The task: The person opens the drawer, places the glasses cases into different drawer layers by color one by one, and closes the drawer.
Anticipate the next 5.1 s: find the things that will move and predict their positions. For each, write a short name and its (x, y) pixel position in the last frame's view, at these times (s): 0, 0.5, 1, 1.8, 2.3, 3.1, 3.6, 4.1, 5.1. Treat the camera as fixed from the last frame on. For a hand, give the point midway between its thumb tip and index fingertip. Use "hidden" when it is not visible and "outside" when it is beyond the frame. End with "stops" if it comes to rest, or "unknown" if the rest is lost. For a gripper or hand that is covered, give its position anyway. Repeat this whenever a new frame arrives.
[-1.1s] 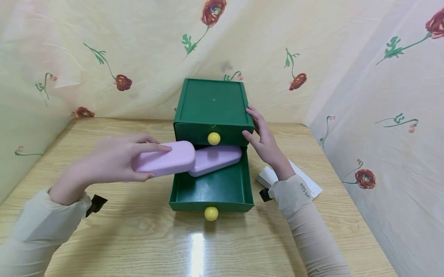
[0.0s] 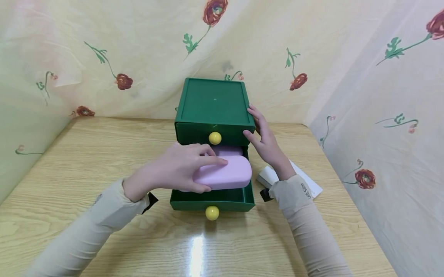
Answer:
lilac glasses case: (219, 173) (220, 179) (217, 178) (214, 178) (213, 179) stops
left hand: (225, 178) (227, 185) (226, 184) (224, 183) (224, 186) (226, 185) (224, 183) (224, 196) (222, 230)

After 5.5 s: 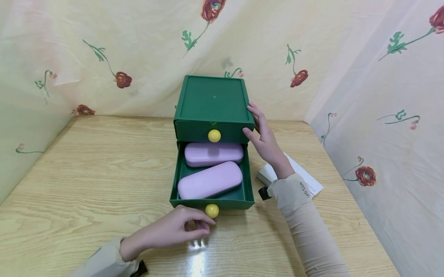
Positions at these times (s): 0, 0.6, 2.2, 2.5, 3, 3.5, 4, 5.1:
lilac glasses case: (210, 180) (210, 180) (210, 160) (210, 153) (210, 147) hidden hidden hidden
green drawer with yellow knob: (213, 196) (213, 196) (211, 174) (212, 164) (212, 155) (212, 152) stops
left hand: (220, 230) (220, 227) (220, 193) (221, 180) (222, 169) (222, 164) (222, 159) (217, 158)

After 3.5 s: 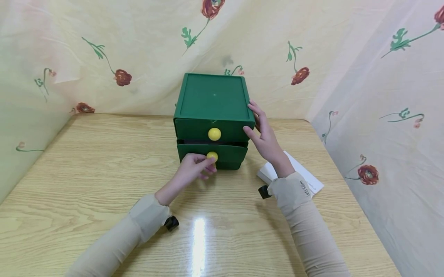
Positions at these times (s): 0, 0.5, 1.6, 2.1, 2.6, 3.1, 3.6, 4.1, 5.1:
left hand: (222, 163) (222, 158) (218, 157) (208, 152) (205, 135) (197, 115) (196, 108) (187, 106) (190, 112)

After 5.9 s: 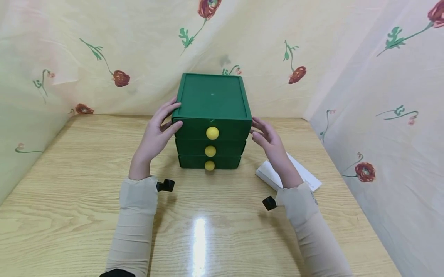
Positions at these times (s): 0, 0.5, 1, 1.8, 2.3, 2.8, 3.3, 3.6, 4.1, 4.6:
green drawer with yellow knob: (210, 162) (210, 162) (210, 162) (209, 162) (209, 162) (209, 163) (209, 166) (209, 169) (210, 174) (210, 176)
right hand: (260, 124) (251, 158) (233, 173) (216, 168) (215, 166) (215, 168) (215, 175) (214, 180) (214, 189) (214, 195)

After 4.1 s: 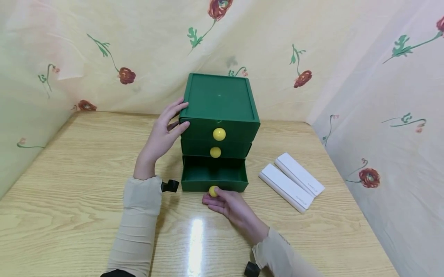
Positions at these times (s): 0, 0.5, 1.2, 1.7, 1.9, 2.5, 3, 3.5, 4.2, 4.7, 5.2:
green drawer with yellow knob: (214, 175) (215, 177) (214, 181) (213, 183) (212, 183) (211, 185) stops
right hand: (218, 190) (218, 197) (218, 204) (215, 208) (215, 210) (213, 214) (214, 215) (218, 216) (258, 220) (279, 190) (284, 184)

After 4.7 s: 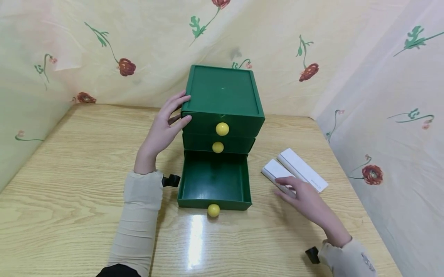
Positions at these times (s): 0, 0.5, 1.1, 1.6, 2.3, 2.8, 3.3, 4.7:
white rectangular glasses case: (286, 181) (288, 182) (288, 183) (284, 178) (251, 178) (221, 174) (216, 175) (216, 163)
right hand: (283, 187) (287, 180) (287, 180) (285, 178) (252, 180) (224, 178) (217, 178) (223, 164)

